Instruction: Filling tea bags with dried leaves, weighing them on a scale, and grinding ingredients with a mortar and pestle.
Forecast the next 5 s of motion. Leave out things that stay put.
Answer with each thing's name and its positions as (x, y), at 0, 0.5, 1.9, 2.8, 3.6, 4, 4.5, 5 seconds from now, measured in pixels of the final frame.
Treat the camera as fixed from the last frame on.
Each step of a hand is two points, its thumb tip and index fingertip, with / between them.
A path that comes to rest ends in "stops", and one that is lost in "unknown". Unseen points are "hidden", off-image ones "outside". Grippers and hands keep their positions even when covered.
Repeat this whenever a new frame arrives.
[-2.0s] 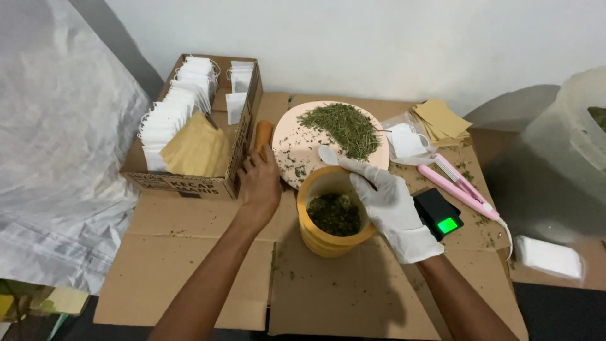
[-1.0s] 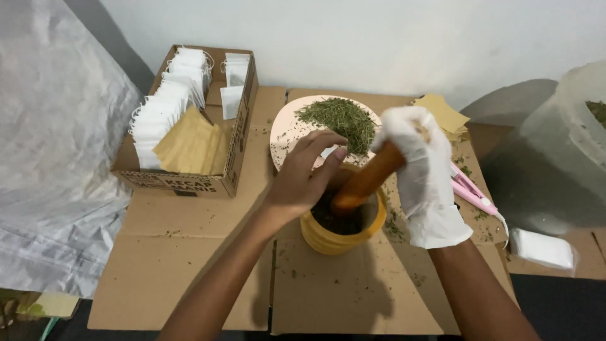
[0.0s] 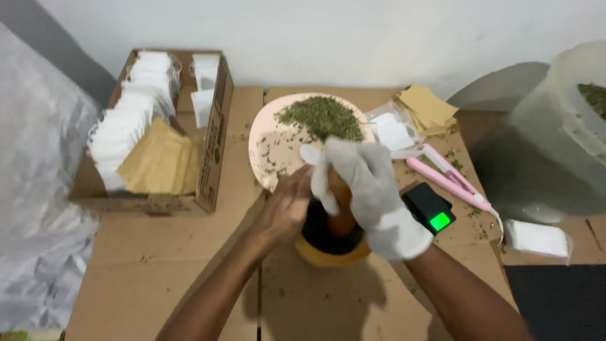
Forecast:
wooden pestle: (341, 194) (376, 198) (366, 205) (339, 203) (331, 191) (331, 199) (341, 194) (353, 193)
left hand: (310, 168)/(334, 182) (315, 171)/(348, 183) (311, 171)/(350, 182) (313, 173)/(339, 179) (305, 164)/(337, 167) (312, 170)/(338, 171) (350, 292)/(328, 167) (364, 269)/(315, 168)
right hand: (385, 131)/(346, 172) (436, 133)/(391, 167) (430, 119)/(395, 160) (339, 135)/(319, 166) (318, 134)/(332, 148) (297, 170)/(308, 178) (316, 154)/(325, 170) (333, 164)/(345, 178)

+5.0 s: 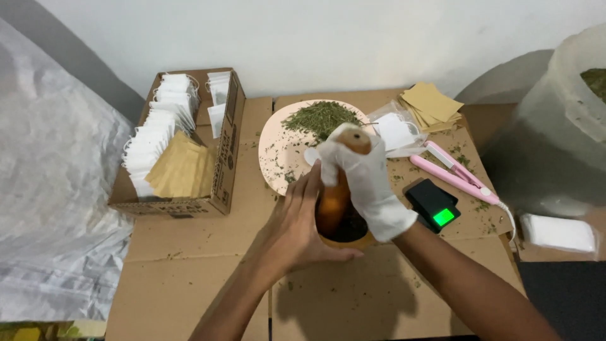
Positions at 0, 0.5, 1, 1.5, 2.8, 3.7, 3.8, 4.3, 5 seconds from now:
wooden pestle: (340, 185) (344, 185) (347, 182) (338, 177) (366, 175) (388, 174) (368, 190) (341, 183) (341, 161)
left hand: (359, 257)/(314, 166) (360, 257)/(332, 167) (360, 258)/(330, 171) (358, 259)/(324, 173) (360, 257)/(332, 172) (359, 255)/(330, 164) (361, 257)/(333, 173) (362, 258)/(329, 170) (364, 253)/(326, 170)
right hand: (321, 160)/(332, 172) (323, 156)/(335, 164) (325, 149)/(334, 158) (309, 145)/(320, 156) (333, 155)/(343, 161) (338, 160)/(349, 166) (331, 169)/(342, 173) (317, 159)/(333, 160) (319, 133)/(330, 140)

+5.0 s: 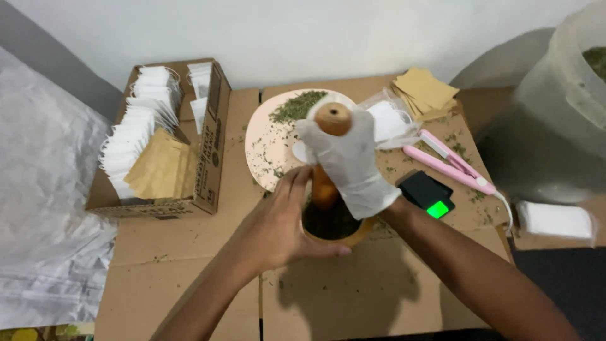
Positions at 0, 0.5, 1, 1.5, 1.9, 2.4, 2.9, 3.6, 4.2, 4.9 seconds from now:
wooden pestle: (328, 159) (327, 176) (340, 171) (335, 166) (343, 175) (339, 172) (348, 168) (326, 185) (343, 188) (366, 190)
right hand: (303, 129)/(315, 137) (294, 152)/(311, 162) (315, 137)/(320, 144) (310, 133)/(318, 137) (314, 146)/(317, 153) (308, 152)/(316, 155) (327, 152)/(336, 153) (295, 168)/(305, 170) (309, 168)/(319, 168) (352, 166)/(359, 168)

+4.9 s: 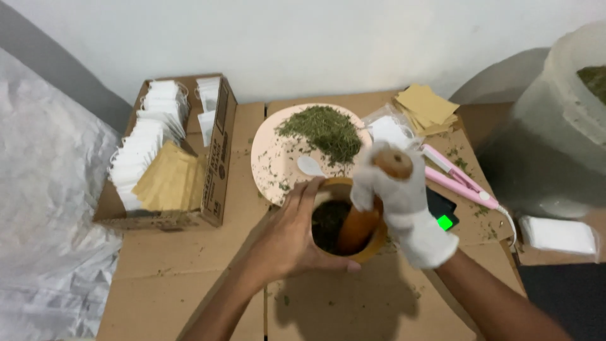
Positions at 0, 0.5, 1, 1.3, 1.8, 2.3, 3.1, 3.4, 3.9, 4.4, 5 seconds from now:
wooden pestle: (372, 201) (342, 192) (342, 183) (362, 206) (354, 198) (345, 192) (368, 184) (341, 192) (330, 189) (330, 187) (327, 197)
right hand: (358, 177)/(365, 179) (322, 155)/(337, 162) (315, 155)/(325, 161) (331, 183)/(343, 189) (327, 182)/(335, 183) (322, 164)/(329, 166) (344, 156)/(358, 158) (316, 170)/(334, 164) (300, 161)/(314, 163) (295, 169)/(308, 170) (294, 179)/(304, 177)

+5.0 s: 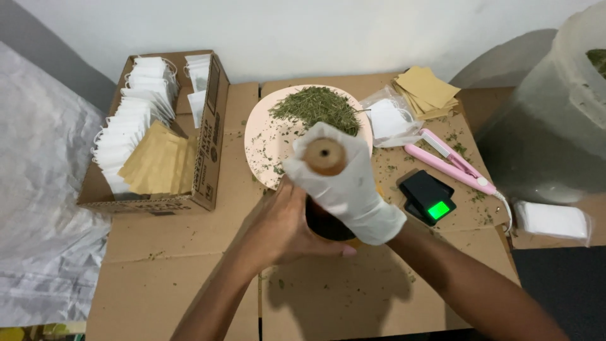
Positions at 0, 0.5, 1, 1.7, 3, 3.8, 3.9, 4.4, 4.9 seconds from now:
wooden pestle: (324, 180) (326, 180) (339, 166) (361, 188) (338, 168) (346, 169) (348, 174) (366, 164) (343, 185)
right hand: (289, 161)/(301, 159) (292, 155)/(307, 151) (312, 130)/(324, 138) (333, 158)/(345, 163) (310, 136)/(322, 143) (312, 139)/(324, 143) (315, 149)/(327, 150) (333, 138)/(343, 148) (305, 139)/(318, 144)

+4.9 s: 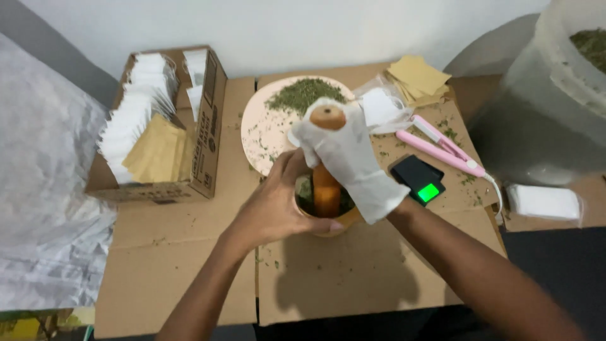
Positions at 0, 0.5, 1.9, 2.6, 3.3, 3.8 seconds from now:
wooden pestle: (328, 161) (314, 148) (342, 173) (360, 148) (351, 138) (311, 160)
left hand: (341, 226)/(313, 145) (346, 238)/(308, 151) (343, 233)/(327, 128) (336, 232)/(322, 128) (333, 234)/(318, 134) (332, 226)/(322, 166)
right hand: (290, 119)/(303, 123) (279, 117)/(290, 123) (313, 131)/(321, 158) (346, 102)/(347, 138) (327, 90)/(334, 122) (272, 140)/(288, 161)

